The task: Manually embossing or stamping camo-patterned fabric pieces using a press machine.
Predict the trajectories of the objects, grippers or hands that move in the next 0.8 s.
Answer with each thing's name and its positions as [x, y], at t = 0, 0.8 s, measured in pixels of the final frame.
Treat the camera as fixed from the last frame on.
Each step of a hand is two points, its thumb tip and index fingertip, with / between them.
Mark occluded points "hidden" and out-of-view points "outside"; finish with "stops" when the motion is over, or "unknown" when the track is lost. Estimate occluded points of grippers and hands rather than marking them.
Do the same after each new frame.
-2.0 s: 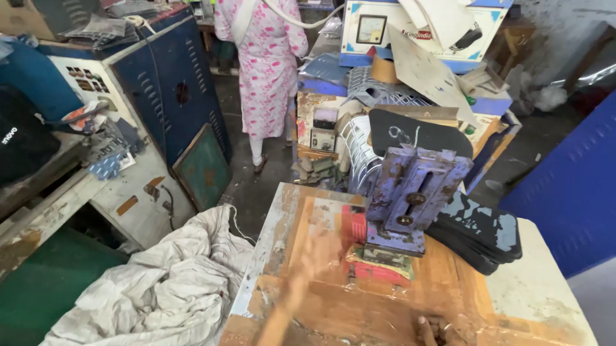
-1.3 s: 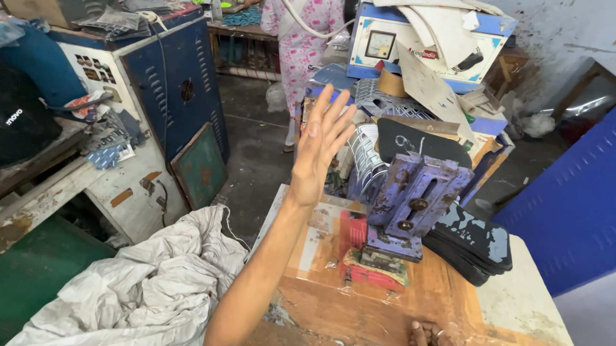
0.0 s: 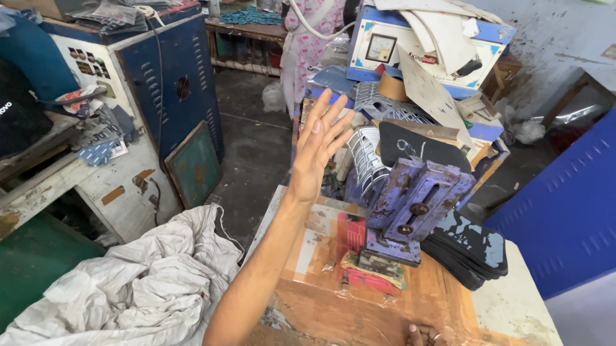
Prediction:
left hand: [317, 121]/[327, 92] [302, 133]/[317, 105]

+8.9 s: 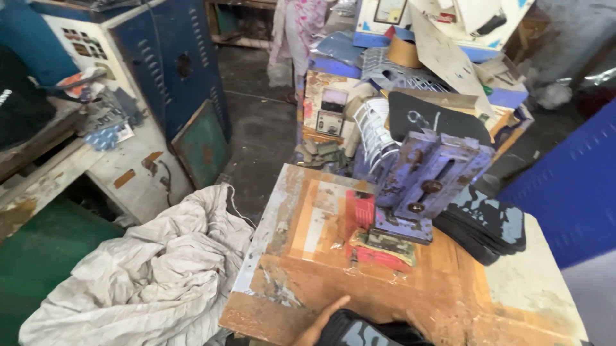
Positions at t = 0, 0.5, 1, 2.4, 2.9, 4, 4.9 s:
stack of camo fabric pieces: [371, 334] [378, 339] [369, 332] [514, 294] stops
camo fabric piece: hidden hidden hidden hidden [512, 276] [386, 273] [384, 268]
left hand: [338, 337]/[345, 298] [343, 328]/[353, 308] [344, 334]/[345, 286] [343, 329]/[345, 311] [353, 319]/[351, 300] [332, 266]/[338, 241] [337, 261]/[347, 253]

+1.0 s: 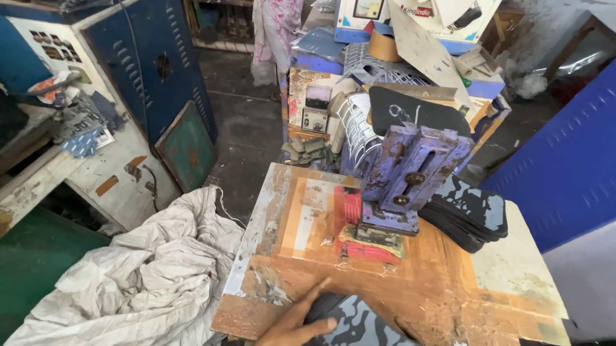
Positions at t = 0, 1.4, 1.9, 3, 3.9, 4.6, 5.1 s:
stack of camo fabric pieces: [358, 325] [495, 276] stops
camo fabric piece: hidden hidden [493, 259] [373, 264] [371, 260] stops
left hand: [332, 329]/[331, 282] [332, 324]/[333, 306] [341, 313]/[339, 295] [318, 263]/[323, 237] [323, 258]/[333, 248] unknown
right hand: [489, 333]/[471, 311] [529, 296]/[530, 290] [483, 286]/[506, 277] [335, 302]/[350, 266] [338, 289]/[351, 263] [354, 338]/[357, 315] [362, 335]/[366, 314]

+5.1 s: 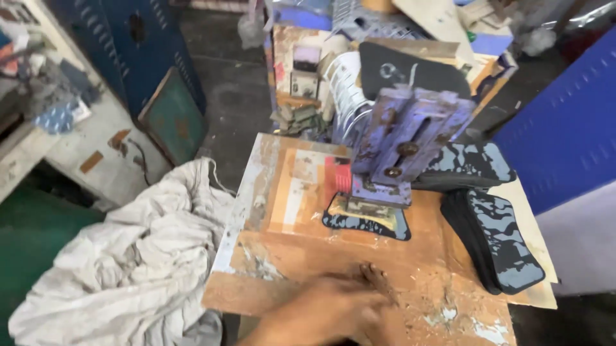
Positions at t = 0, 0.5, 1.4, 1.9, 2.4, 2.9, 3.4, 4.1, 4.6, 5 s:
camo fabric piece: hidden hidden hidden hidden hidden hidden hidden [492, 237] [378, 289] [378, 287]
left hand: [342, 266]/[359, 264] [261, 252]/[263, 262] [243, 264]/[244, 265] [237, 254]/[246, 259] [245, 251]/[252, 257] [248, 256]/[255, 262] [273, 261]/[278, 265] [282, 265]/[284, 265] [308, 249]/[290, 218] [335, 228]/[332, 206]
right hand: [356, 301]/[360, 281] [365, 292]/[363, 285] [350, 298]/[352, 296] [355, 296]/[356, 293] [359, 295]/[362, 291] [359, 298]/[362, 293] [362, 306]/[362, 300] [488, 259]/[503, 253] [375, 305]/[387, 291] [375, 297]/[385, 289]

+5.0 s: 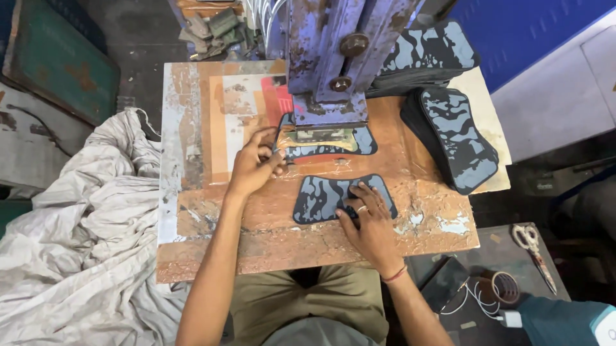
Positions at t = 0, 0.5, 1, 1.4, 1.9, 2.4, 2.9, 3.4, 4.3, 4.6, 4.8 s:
camo fabric piece: [325, 140] [223, 210] [232, 207] [230, 212] [209, 203] [203, 128] [191, 140] stops
camo fabric piece: [344, 199] [336, 176] [323, 142] [325, 147] [325, 147] [325, 147] [326, 138] [220, 215] [227, 208] stops
camo fabric piece: hidden hidden hidden hidden hidden [461, 130] [450, 143] [337, 185] [316, 142] stops
left hand: [285, 154]/[277, 130] [190, 243]/[191, 234] [201, 221]/[203, 217] [199, 228]/[201, 224] [181, 221]/[178, 214] [194, 165]/[162, 143] [284, 151]/[277, 131] [189, 248]/[189, 236] [199, 226]/[200, 221] stops
right hand: [339, 214]/[347, 204] [303, 235]/[309, 190] [281, 189]/[289, 155] [318, 233]/[319, 202] [426, 163]/[472, 142] [438, 157]/[457, 135] [454, 170]/[457, 155] [302, 245]/[312, 201] [277, 186]/[282, 155] stops

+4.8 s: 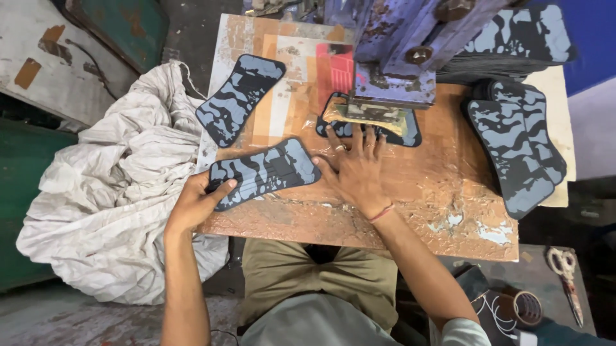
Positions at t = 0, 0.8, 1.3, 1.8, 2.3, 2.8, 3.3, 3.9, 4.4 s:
camo fabric piece: [264, 173] [258, 170] [258, 170] [258, 170] [258, 170] [218, 171] [225, 93] [239, 97] [239, 97]
camo fabric piece: [369, 125] [370, 124] [370, 124] [370, 124] [370, 124] [370, 124] [370, 124] [376, 123] [270, 178]
camo fabric piece: [513, 155] [513, 155] [513, 155] [513, 155] [513, 155] [528, 145] [395, 198] [386, 183] [384, 170]
left hand: [235, 184]/[237, 180] [187, 231]/[165, 212] [240, 235]/[233, 222] [242, 236]/[237, 221] [166, 183]/[141, 164] [194, 183]/[180, 176] [214, 116]/[185, 86] [326, 132]/[311, 102] [231, 202]/[230, 188]
right hand: [316, 161]/[329, 130] [465, 253]/[457, 250] [486, 231]/[467, 232] [472, 223]/[468, 229] [464, 218]/[464, 225] [504, 155]/[527, 147] [372, 222]/[383, 200] [353, 208]/[363, 190] [335, 227]/[349, 184]

